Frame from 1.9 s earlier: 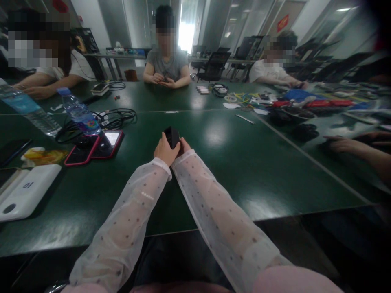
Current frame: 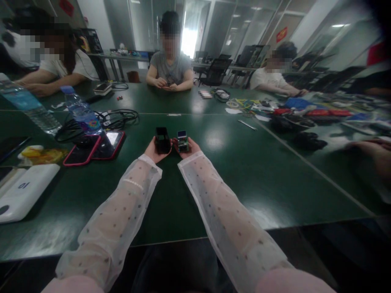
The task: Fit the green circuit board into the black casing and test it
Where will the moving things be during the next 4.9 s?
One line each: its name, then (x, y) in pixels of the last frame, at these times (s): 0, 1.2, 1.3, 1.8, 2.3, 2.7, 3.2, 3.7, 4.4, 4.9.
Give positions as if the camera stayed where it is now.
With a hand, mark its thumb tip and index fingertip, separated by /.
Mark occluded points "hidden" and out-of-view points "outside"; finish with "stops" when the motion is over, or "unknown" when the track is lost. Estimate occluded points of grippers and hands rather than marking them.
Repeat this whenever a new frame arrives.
green circuit board: (183, 142) (180, 142) (180, 142) (180, 142) (182, 141) (185, 137) (175, 133) (162, 137) stops
right hand: (187, 137)/(179, 135) (184, 137)/(176, 136) (184, 137)/(176, 136) (184, 136)/(177, 136) (183, 139)/(179, 136) (188, 133)/(190, 130) (175, 134)/(179, 128) (184, 136)/(182, 134) (194, 136)/(188, 134) (193, 136)/(188, 134)

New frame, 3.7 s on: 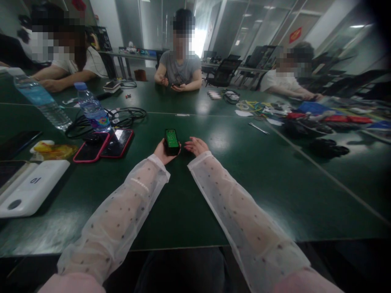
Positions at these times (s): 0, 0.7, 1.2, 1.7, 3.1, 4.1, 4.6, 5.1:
black plastic casing: (172, 143) (171, 143) (171, 143) (171, 143) (170, 142) (185, 142) (190, 142) (185, 141)
left hand: (166, 138)/(176, 138) (167, 138)/(176, 138) (166, 138)/(175, 138) (166, 138)/(175, 138) (166, 138)/(173, 137) (192, 151)/(188, 136) (191, 147)/(183, 133) (194, 150)/(181, 132)
right hand: (194, 138)/(192, 136) (203, 139)/(198, 136) (203, 138)/(198, 136) (202, 138)/(197, 136) (201, 137)/(194, 136) (193, 139)/(189, 136) (195, 139)/(185, 139) (191, 138)/(190, 134)

